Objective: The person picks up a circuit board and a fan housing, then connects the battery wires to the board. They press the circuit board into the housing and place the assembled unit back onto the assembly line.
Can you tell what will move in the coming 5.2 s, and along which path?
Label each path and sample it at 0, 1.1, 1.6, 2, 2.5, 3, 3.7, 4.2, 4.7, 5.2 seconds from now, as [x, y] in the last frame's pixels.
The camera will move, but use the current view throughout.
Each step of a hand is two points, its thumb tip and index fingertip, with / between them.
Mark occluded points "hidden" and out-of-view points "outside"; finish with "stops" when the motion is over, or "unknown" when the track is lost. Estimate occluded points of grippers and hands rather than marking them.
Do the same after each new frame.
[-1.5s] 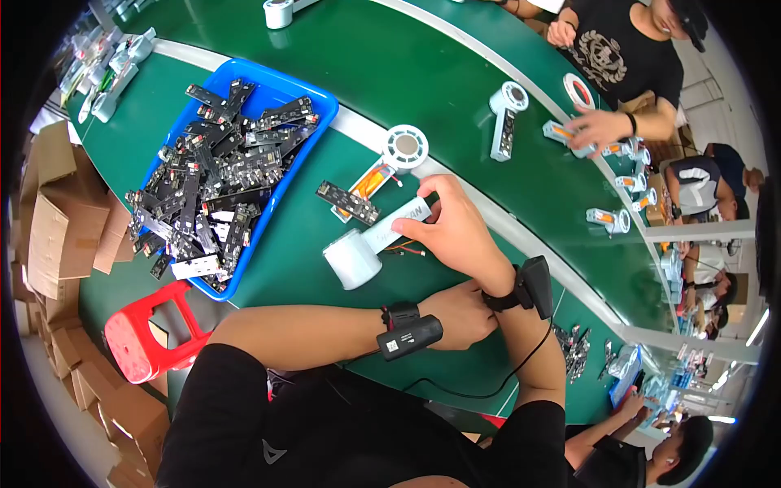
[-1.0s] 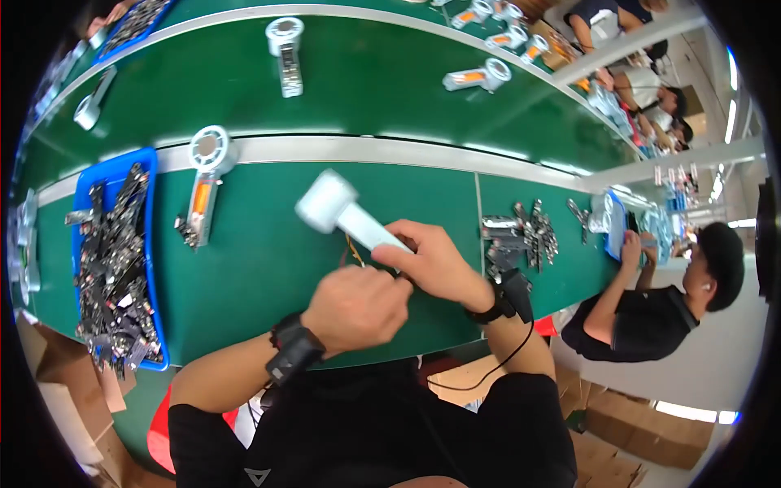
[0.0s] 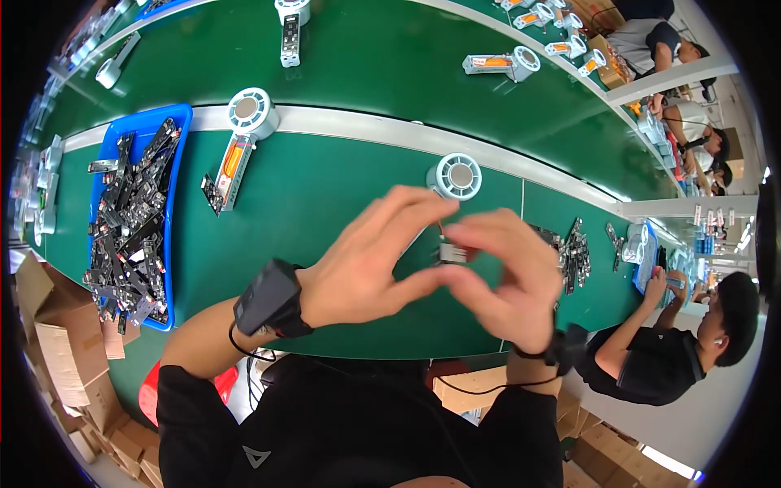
black circuit board: [453, 253] [414, 216] [408, 226] [403, 228] [406, 222] [405, 221] [394, 233] [403, 218] [411, 208] [409, 214]
left hand: [431, 243]/[437, 194] [411, 231]/[424, 193] [410, 238]/[424, 209] [412, 237]/[421, 204] [403, 233]/[424, 201] [407, 231]/[428, 201] [386, 246]/[415, 225] [397, 232]/[417, 200] [411, 224]/[428, 191] [414, 230]/[427, 202]
right hand: [447, 258]/[455, 229] [435, 214]/[439, 203] [435, 218]/[433, 204] [450, 237]/[450, 219] [444, 220]/[445, 208] [445, 219]/[442, 212] [446, 216]/[440, 200] [435, 214]/[432, 203] [438, 205]/[439, 199] [436, 210]/[436, 205]

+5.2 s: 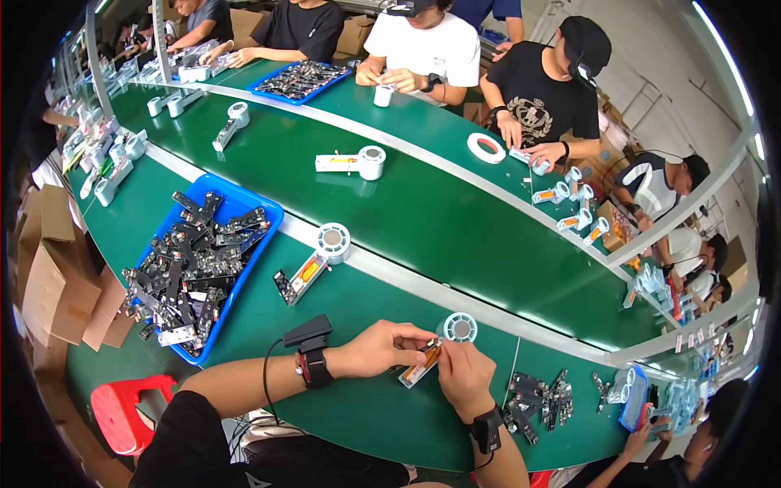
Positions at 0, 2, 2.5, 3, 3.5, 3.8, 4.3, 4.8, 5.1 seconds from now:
light blue handheld fan housing: [437, 350] [437, 350] [437, 350] [437, 350] [453, 340] [456, 338] [453, 334] [459, 283] [462, 197]
black circuit board: [423, 346] [439, 344] [435, 343] [440, 336] [454, 359] [456, 358] [452, 348] [458, 305] [459, 214]
left hand: [425, 359]/[438, 340] [442, 352]/[447, 340] [441, 350]/[443, 336] [440, 346]/[443, 332] [446, 349]/[444, 349] [451, 348]/[447, 353] [458, 355]/[440, 344] [452, 327]/[438, 311] [443, 319]/[434, 313]
right hand: [445, 347]/[446, 342] [456, 345]/[455, 339] [454, 344]/[456, 339] [453, 340]/[455, 332] [460, 351]/[458, 338] [464, 347]/[463, 342] [463, 341]/[461, 343] [458, 295]/[475, 304] [460, 199]/[474, 210]

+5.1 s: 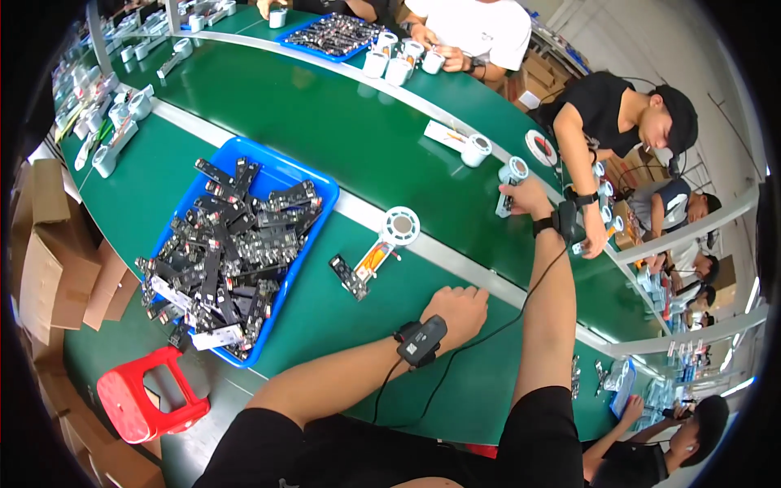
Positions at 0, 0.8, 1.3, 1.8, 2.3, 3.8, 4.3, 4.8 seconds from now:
light blue handheld fan housing: [510, 185] [426, 135] stops
black circuit board: [505, 201] [424, 145] stops
light blue handheld fan housing: [461, 144] [453, 313] [472, 332] [489, 339] [512, 343] stops
black circuit board: hidden hidden hidden [540, 374] [501, 315] [492, 337] stops
left hand: [487, 306]/[478, 299] [480, 327]/[490, 321] [468, 349]/[471, 342] [470, 369]/[474, 358] [503, 321]/[500, 310] [498, 341]/[501, 334] [497, 347]/[499, 337] [501, 342]/[512, 327]
right hand: [504, 185]/[514, 196] [505, 313]/[517, 281] [537, 380]/[546, 360] [541, 382]/[542, 375] [532, 323]/[541, 307] [502, 340]/[510, 334] [506, 349]/[514, 343] [521, 349]/[523, 341]

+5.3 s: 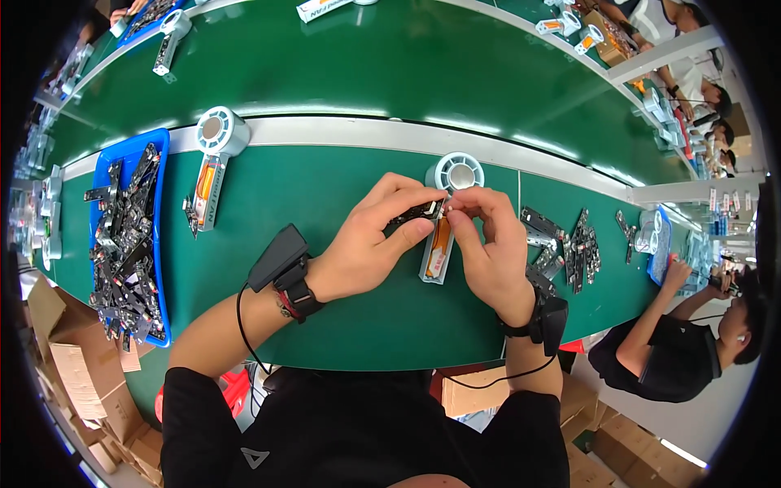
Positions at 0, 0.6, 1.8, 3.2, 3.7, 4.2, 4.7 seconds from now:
black circuit board: [412, 216] [413, 219] [416, 248] [423, 234] [423, 216] [422, 222] [423, 228]
left hand: [426, 226]/[440, 194] [427, 229]/[443, 197] [425, 258]/[440, 230] [425, 247]/[445, 218] [426, 239]/[447, 212] [427, 247]/[449, 220] [423, 243]/[450, 223]
right hand: [453, 214]/[449, 204] [454, 215]/[460, 211] [452, 219]/[461, 208] [454, 233]/[455, 217] [452, 228]/[463, 213] [452, 231]/[466, 220] [446, 239]/[464, 228]

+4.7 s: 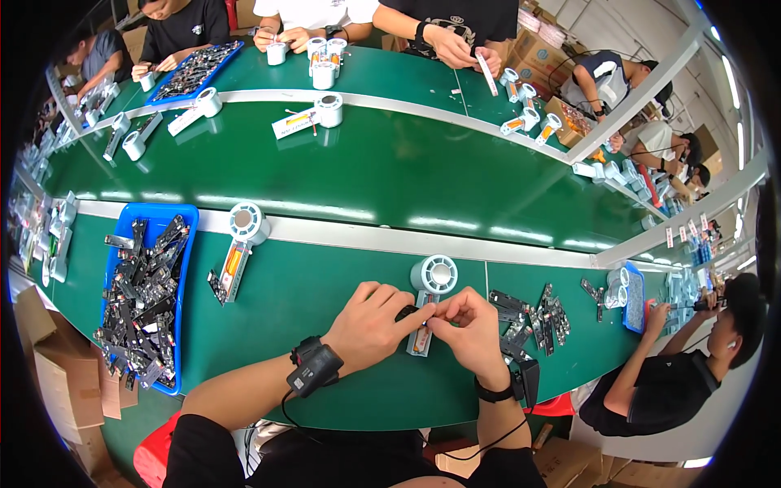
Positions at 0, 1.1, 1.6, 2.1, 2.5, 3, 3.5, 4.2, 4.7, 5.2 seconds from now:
light blue handheld fan housing: [427, 304] [427, 304] [427, 304] [427, 304] [428, 304] [432, 293] [430, 303] [339, 145] [280, 136] [280, 136]
black circuit board: [409, 312] [408, 312] [410, 307] [410, 308] [417, 331] [430, 319] [429, 324] [339, 153] [284, 151] [284, 151]
light blue handheld fan housing: [310, 117] [310, 117] [310, 117] [310, 117] [310, 117] [310, 117] [310, 117] [310, 117] [179, 117] [371, 259]
left hand: [409, 325]/[430, 307] [422, 318]/[426, 305] [419, 312]/[419, 304] [423, 315]/[418, 305] [417, 311]/[418, 305] [429, 304]/[427, 297] [426, 307]/[416, 304] [429, 289]/[421, 290] [429, 270]/[430, 272] [456, 351]/[440, 354]
right hand: [428, 321]/[442, 311] [433, 307]/[434, 299] [432, 310]/[432, 303] [430, 305]/[434, 298] [434, 318]/[433, 305] [440, 311]/[444, 301] [430, 325]/[440, 317] [371, 164]/[396, 159] [197, 121]/[193, 102] [412, 260]/[396, 213]

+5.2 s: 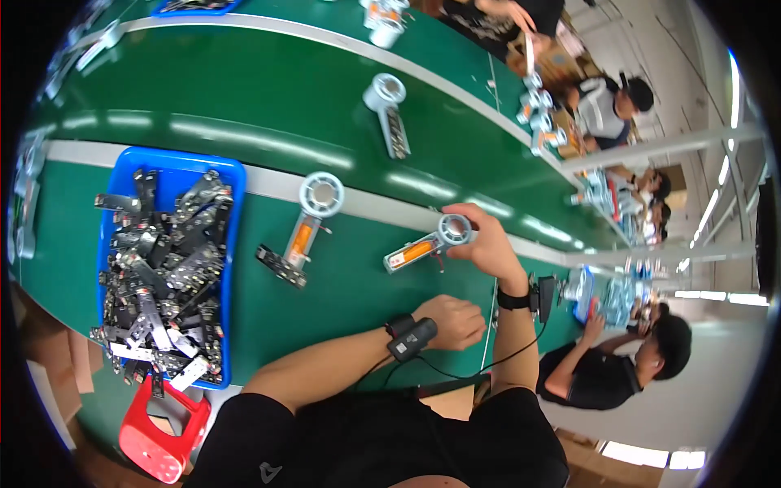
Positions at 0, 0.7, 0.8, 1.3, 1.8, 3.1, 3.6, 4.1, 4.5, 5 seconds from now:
light blue handheld fan housing: [431, 244] [478, 266] [467, 265] [449, 271] [456, 278] stops
black circuit board: hidden hidden hidden hidden [499, 289] [431, 279] [437, 285] stops
left hand: [479, 323]/[466, 324] [440, 257]/[446, 232] [430, 262]/[433, 230] [420, 281]/[422, 237] [434, 297]/[433, 259] [424, 287]/[430, 265] [432, 299]/[442, 273] [431, 301]/[446, 279] [437, 293]/[446, 268] [436, 290]/[449, 269]
right hand: [454, 245]/[448, 202] [512, 262]/[510, 249] [515, 264]/[511, 252] [515, 278]/[513, 270] [501, 298]/[503, 282] [444, 284]/[449, 276] [447, 282]/[454, 276] [451, 285]/[463, 278] [459, 294]/[462, 285] [456, 286]/[458, 279]

